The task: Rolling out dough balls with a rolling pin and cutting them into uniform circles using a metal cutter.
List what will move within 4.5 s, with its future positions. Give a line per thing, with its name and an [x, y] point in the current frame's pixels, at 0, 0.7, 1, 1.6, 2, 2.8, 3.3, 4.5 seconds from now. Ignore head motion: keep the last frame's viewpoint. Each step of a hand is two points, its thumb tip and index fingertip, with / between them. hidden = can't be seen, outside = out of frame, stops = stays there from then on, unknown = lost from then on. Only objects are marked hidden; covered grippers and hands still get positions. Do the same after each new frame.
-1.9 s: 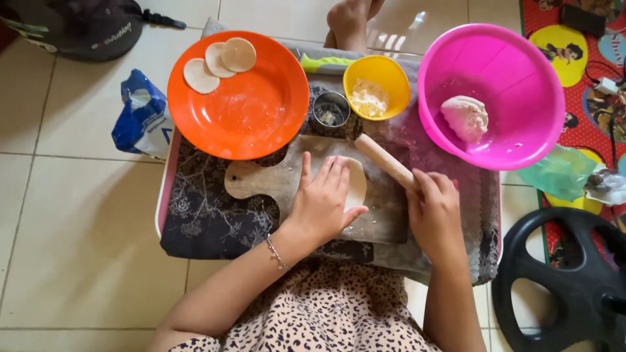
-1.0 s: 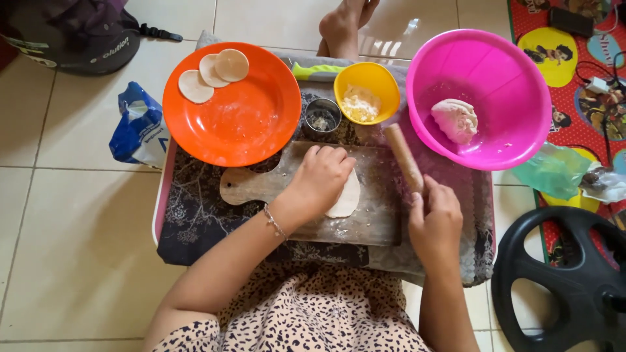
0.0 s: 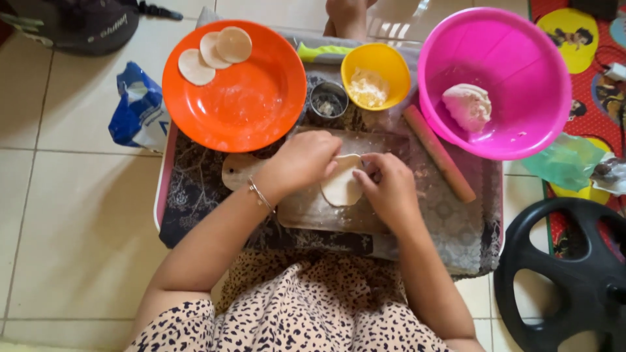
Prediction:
wooden rolling pin: [439, 154] [439, 154] [439, 154] [439, 154] [434, 147] [343, 177] [346, 171] [346, 179]
flattened dough piece: [343, 181] [343, 179] [347, 169] [344, 174] stops
left hand: [334, 165]/[328, 156] [336, 170]/[336, 159] [337, 159]/[335, 157] [326, 162]/[333, 145] [322, 162]/[326, 143] [321, 160]/[303, 121] [317, 146]/[296, 107] [320, 168]/[300, 128]
right hand: [356, 177]/[363, 162] [353, 189]/[356, 167] [362, 185]/[359, 171] [346, 190]/[341, 184] [433, 166]/[445, 150] [362, 190]/[351, 169] [371, 145]/[385, 120] [371, 166]/[384, 135]

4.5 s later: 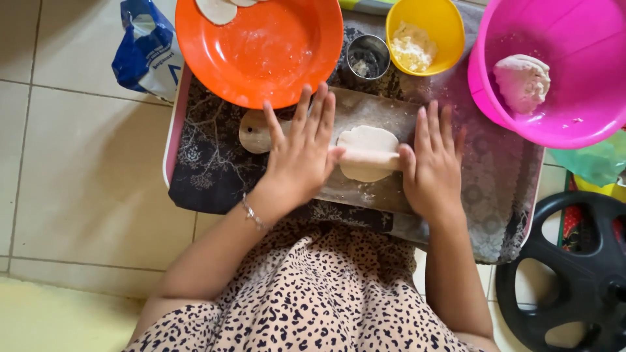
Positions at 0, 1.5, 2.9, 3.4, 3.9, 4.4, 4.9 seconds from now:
wooden rolling pin: [372, 159] [373, 166] [371, 167] [370, 173] [372, 155] [368, 170] [368, 175]
left hand: [342, 142]/[326, 93] [344, 152]/[328, 103] [344, 157]/[328, 104] [342, 179]/[329, 128] [345, 140]/[333, 89] [343, 174]/[334, 124] [342, 191]/[333, 139]
right hand: [402, 146]/[422, 111] [402, 160]/[428, 124] [403, 159]/[432, 127] [398, 177]/[427, 139] [406, 142]/[434, 106] [398, 175]/[422, 138] [396, 190]/[416, 154]

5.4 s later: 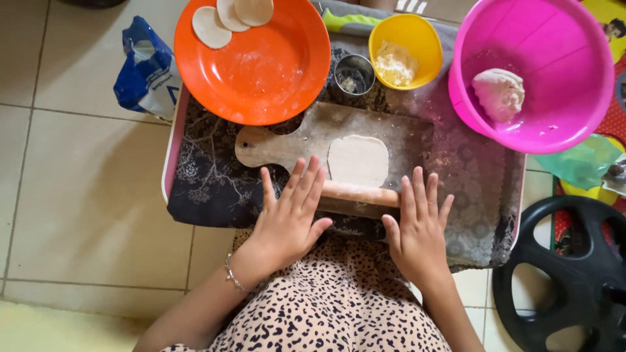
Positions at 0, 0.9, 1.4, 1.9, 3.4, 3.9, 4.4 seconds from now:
wooden rolling pin: [360, 194] [365, 144] [360, 180] [357, 184] [359, 144] [356, 172] [355, 159]
flattened dough piece: [358, 163] [363, 143] [356, 163] stops
left hand: [332, 220]/[323, 170] [340, 115]/[323, 64] [334, 193]/[326, 144] [325, 183]/[329, 167] [337, 80]/[314, 38] [335, 146]/[313, 98] [336, 118]/[316, 71]
right hand: [384, 216]/[404, 178] [398, 122]/[423, 91] [386, 190]/[409, 150] [394, 197]/[399, 181] [404, 111]/[419, 92] [393, 165]/[414, 132] [396, 134]/[418, 107]

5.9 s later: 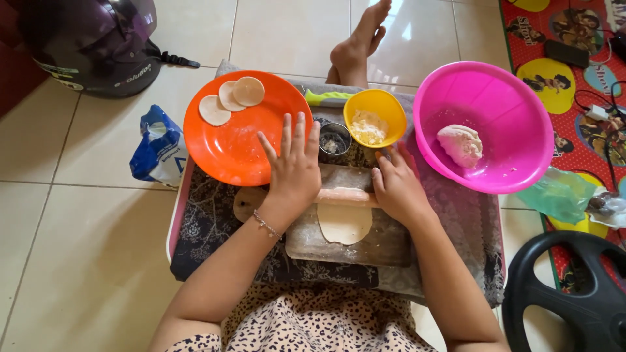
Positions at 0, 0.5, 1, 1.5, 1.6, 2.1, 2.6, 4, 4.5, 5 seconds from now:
wooden rolling pin: [345, 198] [346, 196] [346, 195] [346, 193] [345, 195] [346, 191] [346, 187] [345, 192] [348, 202] [346, 180]
left hand: [306, 162]/[316, 123] [307, 163]/[313, 145] [337, 177]/[316, 153] [333, 200]/[319, 162] [334, 205]/[319, 159] [333, 200]/[314, 156] [331, 175]/[319, 157] [326, 211]/[321, 177] [327, 246]/[318, 204] [327, 194]/[317, 159]
right hand: [374, 172]/[377, 156] [374, 174]/[377, 156] [366, 202]/[371, 165] [368, 209]/[373, 163] [370, 211]/[373, 161] [368, 204]/[373, 160] [377, 184]/[373, 165] [374, 213]/[377, 179] [371, 243]/[377, 205] [370, 190]/[378, 157]

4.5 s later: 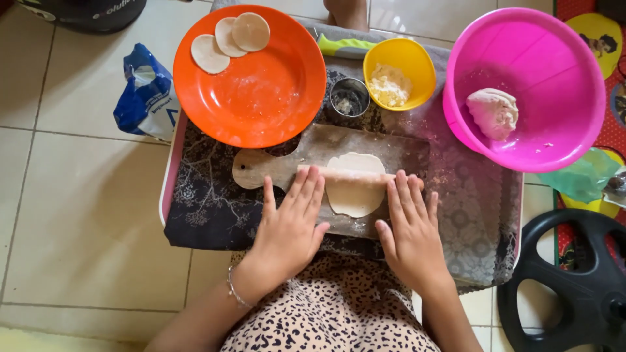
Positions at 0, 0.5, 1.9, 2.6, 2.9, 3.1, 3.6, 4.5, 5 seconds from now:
wooden rolling pin: [357, 177] [355, 152] [364, 146] stops
left hand: [329, 223]/[323, 177] [333, 166]/[324, 124] [344, 206]/[335, 172] [338, 197]/[329, 166] [337, 195]/[327, 166] [336, 195]/[328, 166] [333, 194]/[325, 166] [334, 176]/[328, 162] [331, 169]/[330, 161]
right hand: [378, 222]/[389, 181] [382, 163]/[395, 125] [372, 171]/[381, 166] [370, 179]/[382, 175] [373, 176]/[379, 174] [375, 174]/[381, 170] [379, 175]/[381, 175] [363, 174]/[370, 169] [360, 172]/[365, 167]

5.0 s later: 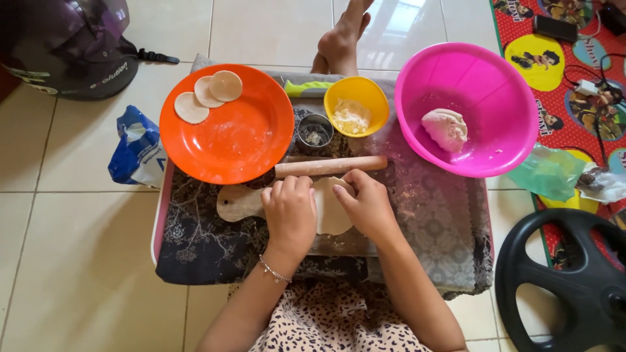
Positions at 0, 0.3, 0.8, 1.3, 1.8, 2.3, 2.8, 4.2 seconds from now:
flattened dough piece: [332, 205] [332, 207] [332, 206] [331, 208] [330, 208] [333, 204] [333, 200] [325, 178]
left hand: [311, 192]/[309, 185] [311, 191]/[308, 186] [313, 190]/[307, 189] [313, 190]/[308, 190] [314, 189]/[308, 189] [348, 235]/[324, 192] [326, 218]/[324, 185] [309, 192]/[313, 171]
right hand: [336, 192]/[341, 188] [332, 197]/[340, 189] [330, 196]/[337, 186] [326, 192]/[336, 187] [325, 191]/[335, 184] [330, 187]/[336, 182] [328, 178]/[330, 168] [340, 187]/[344, 173]

